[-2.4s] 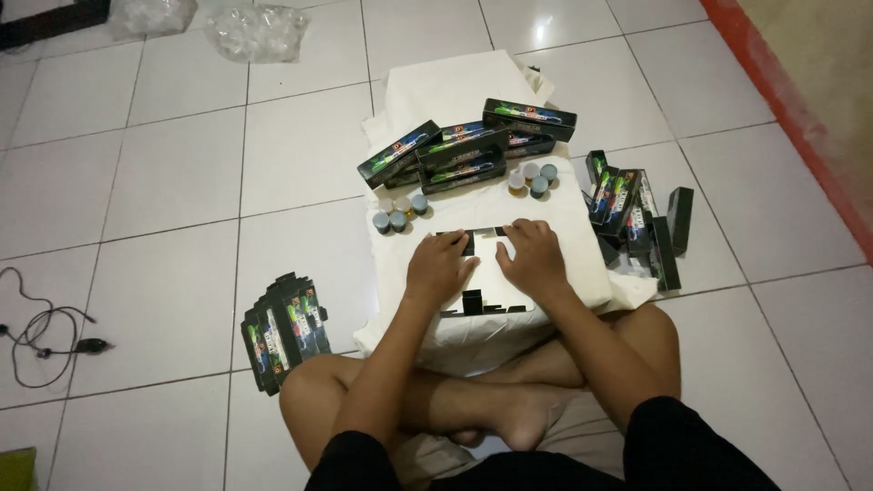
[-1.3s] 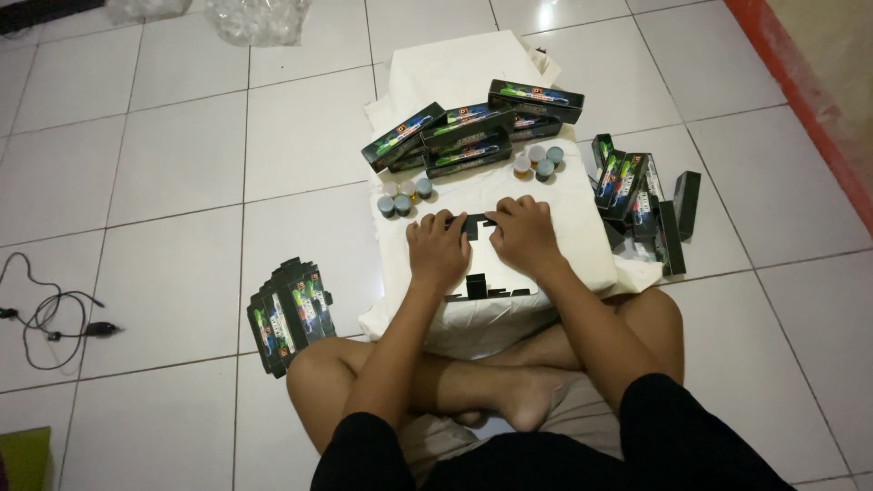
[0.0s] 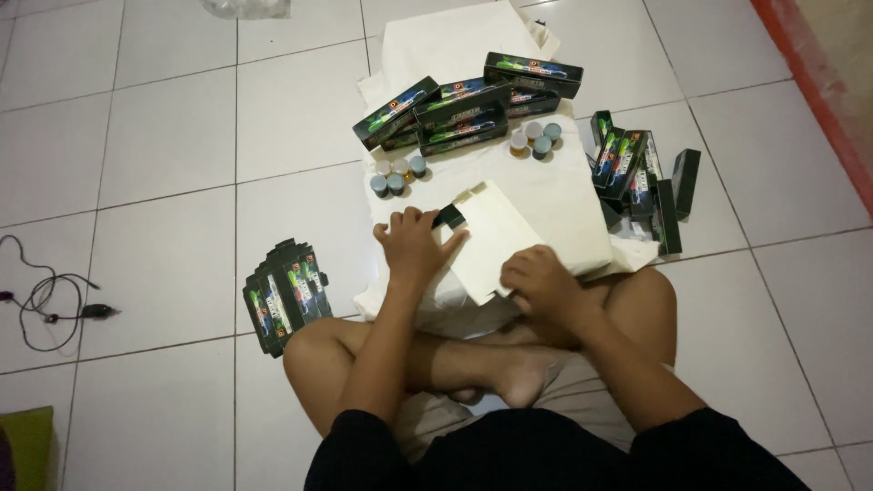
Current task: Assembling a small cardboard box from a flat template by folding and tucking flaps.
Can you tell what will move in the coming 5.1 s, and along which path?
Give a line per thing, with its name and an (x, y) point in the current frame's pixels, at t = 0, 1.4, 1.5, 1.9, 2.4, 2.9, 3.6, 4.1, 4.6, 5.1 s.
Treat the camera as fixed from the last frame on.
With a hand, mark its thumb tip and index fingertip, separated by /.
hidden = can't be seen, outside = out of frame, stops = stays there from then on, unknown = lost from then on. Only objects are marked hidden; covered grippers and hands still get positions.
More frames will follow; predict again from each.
left hand: (462, 233)/(434, 216) (444, 255)/(434, 228) (442, 245)/(432, 228) (445, 263)/(444, 242) (453, 249)/(451, 216) (448, 244)/(445, 228) (477, 278)/(467, 250) (477, 280)/(466, 248) (485, 281)/(470, 246) (480, 278)/(465, 253)
right hand: (517, 296)/(504, 282) (534, 247)/(531, 225) (534, 245)/(532, 223) (535, 250)/(529, 230) (533, 248)/(527, 221) (531, 250)/(519, 226) (486, 271)/(483, 260) (520, 261)/(523, 258) (514, 252)/(533, 254) (518, 253)/(536, 258)

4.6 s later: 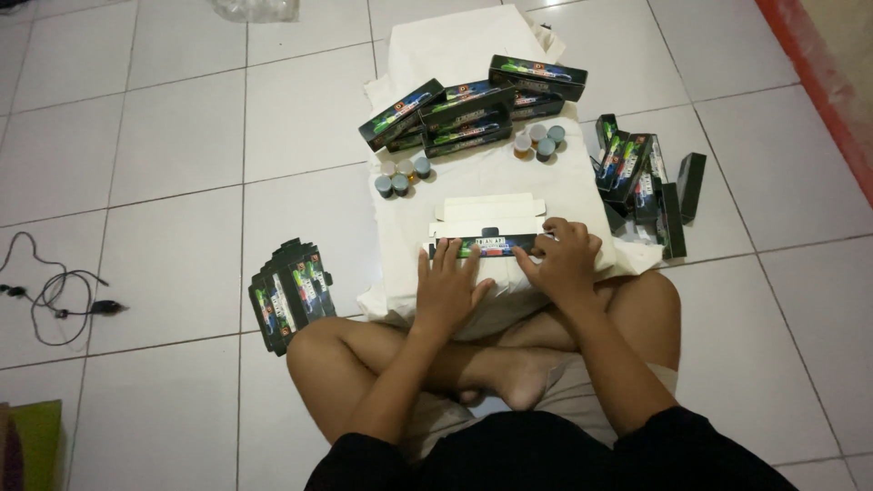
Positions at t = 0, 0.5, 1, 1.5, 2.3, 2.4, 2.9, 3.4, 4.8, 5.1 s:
black and white cardboard box template: (488, 229) (492, 227) (504, 232) (500, 239) (499, 241) (499, 241) (484, 250) (491, 251) (491, 239) (492, 237)
left hand: (488, 281)/(473, 247) (483, 278)/(468, 253) (480, 238)/(479, 220) (477, 223)/(476, 216) (481, 290)/(474, 258) (476, 289)/(481, 265) (468, 237)/(450, 230) (485, 225)/(468, 223) (485, 233)/(489, 212) (485, 228)/(489, 199)
right hand: (517, 253)/(537, 254) (521, 254)/(539, 259) (487, 265)/(491, 260) (490, 232)/(486, 222) (488, 231)/(486, 223) (488, 232)/(481, 220) (497, 239)/(509, 239) (498, 240)/(506, 230) (503, 202)/(505, 200) (503, 198)/(504, 194)

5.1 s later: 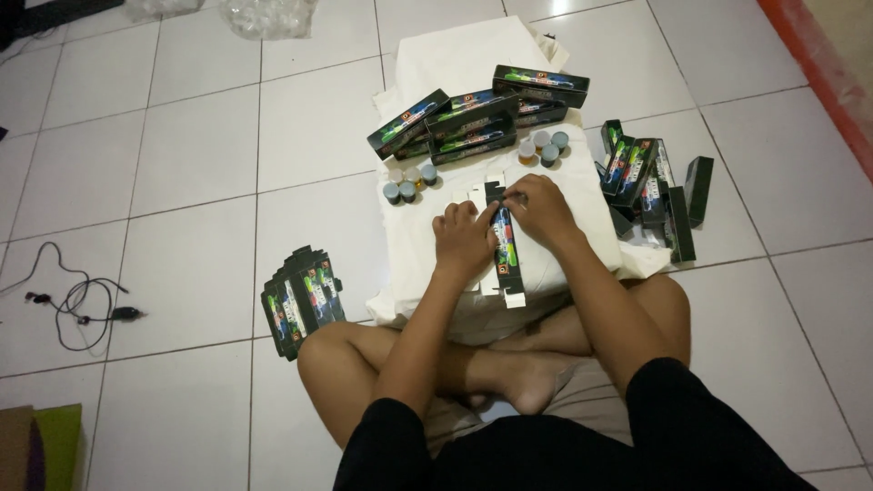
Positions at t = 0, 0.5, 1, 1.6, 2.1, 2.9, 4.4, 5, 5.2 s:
left hand: (490, 232)/(493, 204) (490, 233)/(493, 204) (466, 223)/(472, 200) (477, 228)/(469, 201) (460, 221)/(444, 199) (472, 225)/(481, 211) (485, 218)/(480, 204) (498, 264)/(480, 229) (500, 279)/(480, 240)
right hand: (507, 203)/(508, 198) (514, 266)/(517, 246) (496, 272)/(487, 254) (529, 247)/(539, 242) (504, 245)/(489, 241) (489, 230)/(491, 207) (500, 224)/(494, 216) stops

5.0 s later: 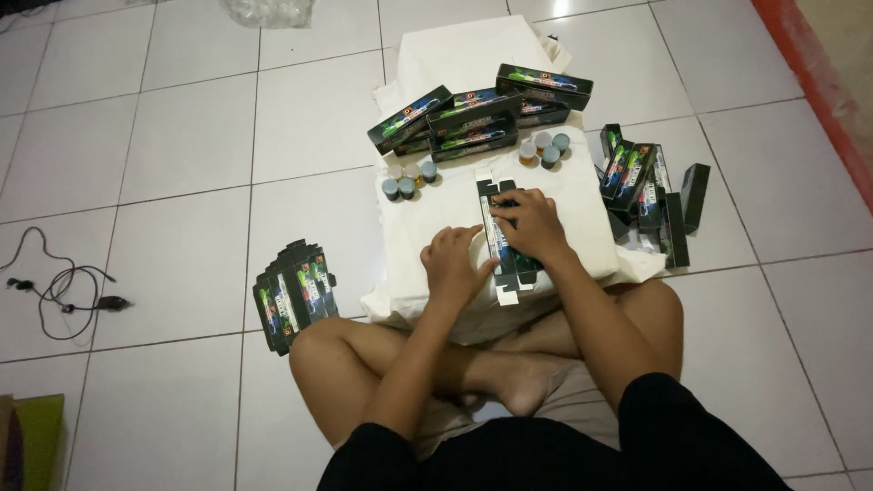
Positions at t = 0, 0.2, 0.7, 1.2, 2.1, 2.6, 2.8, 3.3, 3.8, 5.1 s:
black and white cardboard box template: (506, 239) (506, 238) (501, 227) (503, 219) (497, 230) stops
left hand: (497, 264)/(480, 228) (499, 279)/(480, 239) (511, 278)/(493, 245) (497, 262)/(483, 230) (473, 244)/(458, 225) (485, 253)/(480, 226) (488, 256)/(484, 230) (475, 228)/(471, 201) (464, 207)/(464, 201) (486, 263)/(466, 223)
right hand: (500, 223)/(491, 216) (500, 223)/(491, 216) (495, 220)/(497, 208) (502, 222)/(512, 199) (488, 242)/(480, 236) (499, 223)/(494, 206) (493, 231)/(485, 222) (490, 234)/(485, 228) (484, 217)/(482, 210) (486, 217)/(483, 211)

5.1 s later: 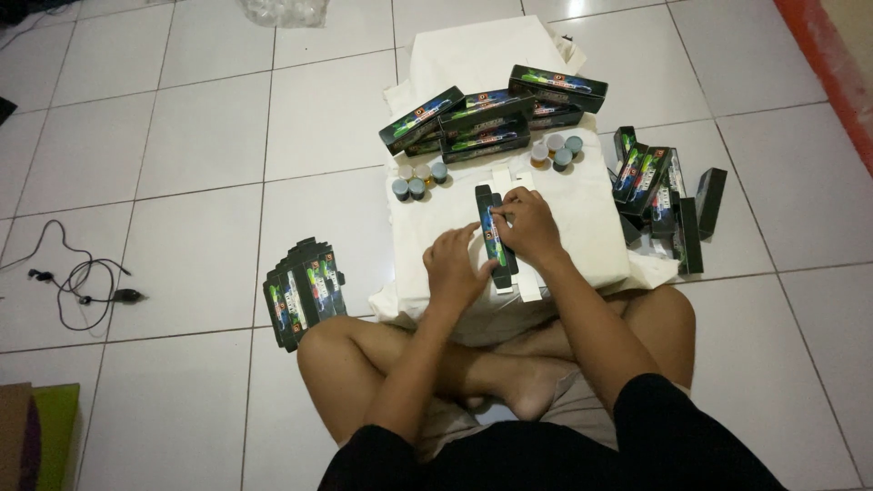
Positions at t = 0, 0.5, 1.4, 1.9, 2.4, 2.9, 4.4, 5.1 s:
left hand: (495, 265)/(476, 225) (500, 289)/(478, 240) (487, 249)/(476, 207) (478, 218)/(474, 208) (485, 221)/(485, 174) (483, 222)/(487, 200) (495, 227)/(492, 196) (498, 233)/(493, 214)
right hand: (496, 218)/(493, 212) (496, 218)/(493, 212) (509, 218)/(504, 200) (508, 220)/(506, 173) (506, 217)/(510, 168) (507, 209)/(500, 203) (519, 215)/(515, 200) (504, 222)/(515, 223)

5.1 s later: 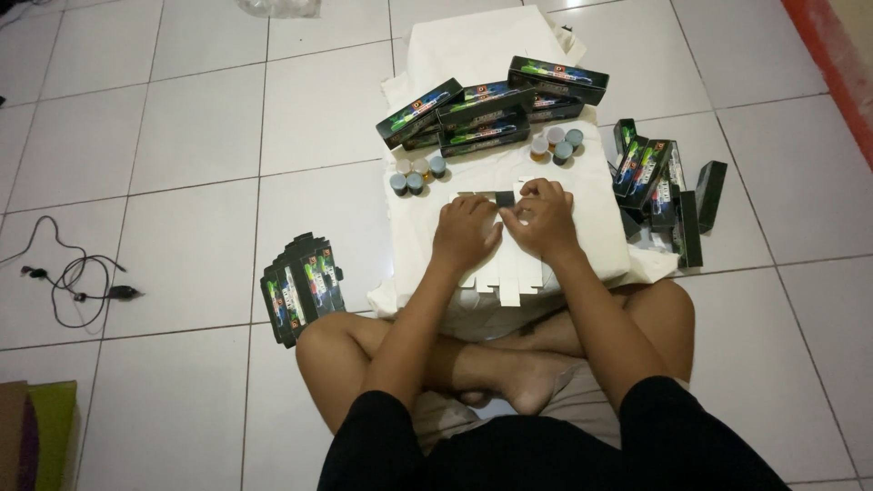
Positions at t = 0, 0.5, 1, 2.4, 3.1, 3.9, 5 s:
black and white cardboard box template: (502, 245) (492, 231) (496, 233) (496, 224) stops
left hand: (497, 229)/(493, 209) (507, 280)/(502, 253) (491, 279)/(495, 272) (510, 266)/(496, 250) (519, 269)/(503, 266) (504, 268)/(505, 263) (482, 268)/(472, 266)
right hand: (504, 217)/(515, 218) (505, 213)/(509, 185) (521, 299)/(516, 269) (527, 265)/(530, 252) (530, 271)/(529, 261) (515, 274)/(534, 270) (519, 274)/(533, 270)

